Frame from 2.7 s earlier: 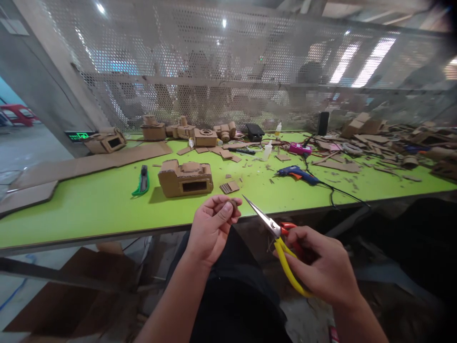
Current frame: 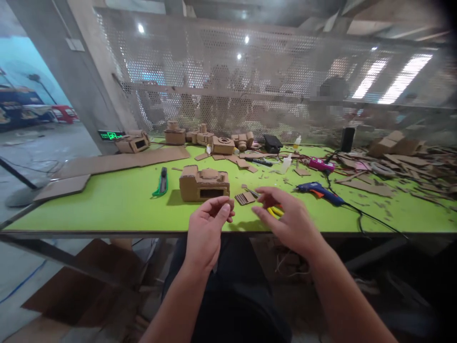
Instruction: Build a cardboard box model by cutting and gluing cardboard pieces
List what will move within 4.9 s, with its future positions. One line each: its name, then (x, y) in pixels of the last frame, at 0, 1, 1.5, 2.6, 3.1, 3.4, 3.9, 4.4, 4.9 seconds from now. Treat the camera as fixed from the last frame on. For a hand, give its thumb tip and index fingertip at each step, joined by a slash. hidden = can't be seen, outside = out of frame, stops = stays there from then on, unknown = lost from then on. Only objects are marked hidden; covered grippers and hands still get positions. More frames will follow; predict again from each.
small round cardboard piece: (230, 202) (201, 202) (185, 199) (193, 199) (198, 203) (210, 207) (203, 212) stops
blue hot glue gun: (319, 191) (319, 191) (319, 191) (319, 191) (319, 191) (313, 189) (300, 168) (229, 160) (240, 155)
left hand: (232, 204)/(228, 199) (204, 210)/(203, 195) (183, 197)/(188, 200) (192, 197)/(193, 194) (197, 198)/(197, 195) (209, 201)/(210, 200) (199, 204)/(200, 205) (196, 188)/(188, 165) (205, 214)/(202, 208)
right hand: (256, 206)/(255, 191) (204, 200)/(205, 200) (225, 218)/(221, 224) (280, 158)/(288, 158) (300, 180)/(316, 183) (313, 197)/(328, 198) (311, 175)/(311, 179) (253, 193)/(264, 198) (260, 180)/(276, 192)

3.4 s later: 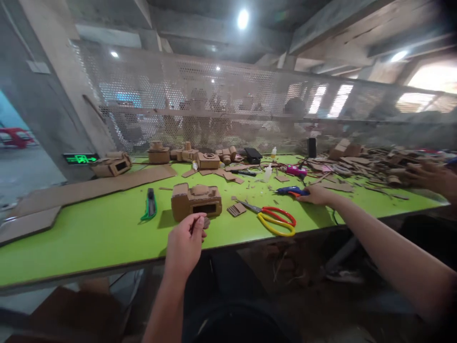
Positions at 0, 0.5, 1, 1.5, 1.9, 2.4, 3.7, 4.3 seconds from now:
small round cardboard piece: (206, 222) (198, 229) stops
blue hot glue gun: (294, 192) (270, 182) (212, 170) (192, 159) (199, 183) (187, 208) (186, 214) (183, 217)
left hand: (204, 216)/(205, 216) (193, 222)/(194, 222) (188, 206)/(178, 183) (201, 231)/(196, 226) (199, 233)/(197, 222) (196, 240)/(197, 233) (202, 252)/(200, 241) (202, 252)/(201, 241)
right hand: (295, 199)/(307, 199) (290, 181)/(291, 184) (246, 203)/(255, 206) (249, 190)/(264, 199) (238, 209)/(244, 209) (225, 216)/(232, 218) (225, 221)/(228, 220) (225, 221)/(232, 224)

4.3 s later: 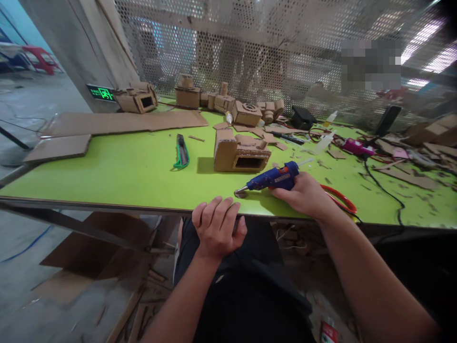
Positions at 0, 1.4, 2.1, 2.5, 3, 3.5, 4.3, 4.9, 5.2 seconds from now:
blue hot glue gun: (276, 178) (306, 163) (282, 174) (280, 178) (277, 179) (276, 180) (278, 180) stops
left hand: (241, 216)/(241, 206) (241, 216)/(240, 206) (240, 216)/(240, 206) (240, 217)/(241, 206) (240, 217)/(240, 206) (240, 217)/(240, 206) (240, 218)/(241, 206) (251, 216)/(242, 196) (252, 215)/(242, 196)
right hand: (270, 190)/(276, 195) (312, 192)/(302, 171) (273, 191)/(284, 194) (272, 192)/(282, 198) (274, 192)/(290, 199) (275, 193)/(292, 198) (277, 194)/(293, 200) (279, 194)/(293, 199) (281, 195)/(299, 201)

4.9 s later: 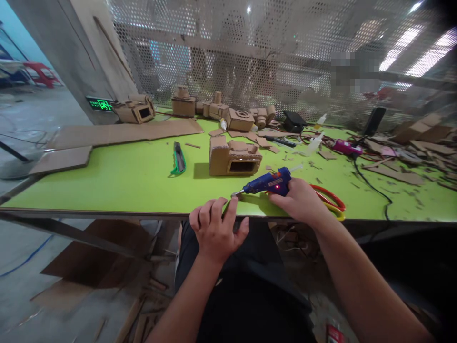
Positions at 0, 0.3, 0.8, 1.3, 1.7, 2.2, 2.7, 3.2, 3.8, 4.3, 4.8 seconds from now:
blue hot glue gun: (270, 182) (272, 183) (274, 183) (277, 183) (276, 183) (272, 182) (271, 182) (275, 183) (276, 183) (278, 183) (289, 183)
left hand: (245, 217)/(236, 199) (245, 216)/(236, 199) (246, 216)/(236, 198) (246, 216)/(236, 199) (246, 216)/(237, 199) (245, 216)/(236, 199) (245, 216)/(236, 199) (245, 216)/(237, 199) (245, 216)/(236, 199) (245, 217)/(237, 199) (235, 214)/(230, 201)
right hand: (270, 195)/(284, 200) (273, 196)/(289, 201) (275, 197)/(289, 201) (277, 196)/(289, 200) (277, 196)/(288, 200) (273, 195)/(288, 200) (271, 196)/(286, 200) (275, 197)/(288, 201) (277, 197)/(291, 201) (278, 198)/(287, 201) (285, 195)/(296, 203)

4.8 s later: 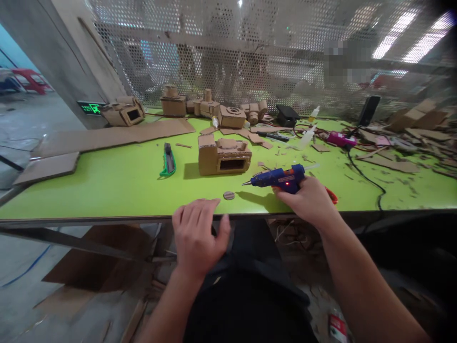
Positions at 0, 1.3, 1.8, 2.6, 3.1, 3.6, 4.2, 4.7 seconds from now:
blue hot glue gun: (280, 178) (285, 178) (284, 178) (283, 178) (282, 179) (280, 179) (266, 184) (265, 185)
left hand: (224, 213)/(219, 200) (222, 199)/(229, 193) (222, 195)/(228, 194) (228, 194)/(221, 195) (229, 197)/(220, 197) (225, 199)/(220, 203) stops
right hand: (276, 191)/(287, 198) (278, 190)/(295, 201) (278, 191)/(291, 200) (277, 192)/(292, 202) (277, 192)/(294, 202) (275, 193)/(292, 202) (267, 198)/(282, 202) (266, 199)/(284, 202)

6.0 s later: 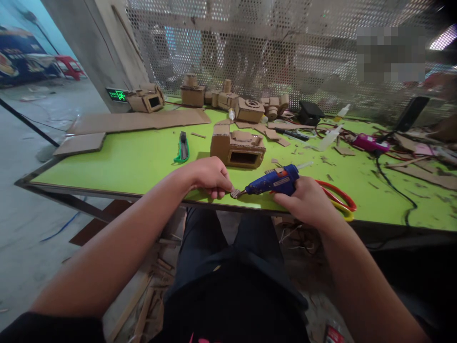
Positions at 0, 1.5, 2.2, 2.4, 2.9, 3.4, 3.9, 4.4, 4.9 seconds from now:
blue hot glue gun: (276, 181) (280, 180) (279, 178) (296, 174) (359, 162) (351, 166) (358, 171) stops
left hand: (232, 193)/(227, 194) (232, 192)/(228, 195) (232, 193)/(228, 194) (233, 193)/(227, 194) (235, 183)/(227, 187) (219, 171)/(214, 178) (217, 170)/(214, 175) (226, 190)/(234, 190) (228, 197)/(234, 193)
right hand: (276, 196)/(296, 200) (278, 193)/(294, 198) (278, 192)/(294, 198) (280, 188)/(293, 197) (349, 165)/(355, 174) (345, 161)/(361, 171) (235, 203)/(248, 186) (236, 204)/(251, 188) (240, 206)/(254, 190)

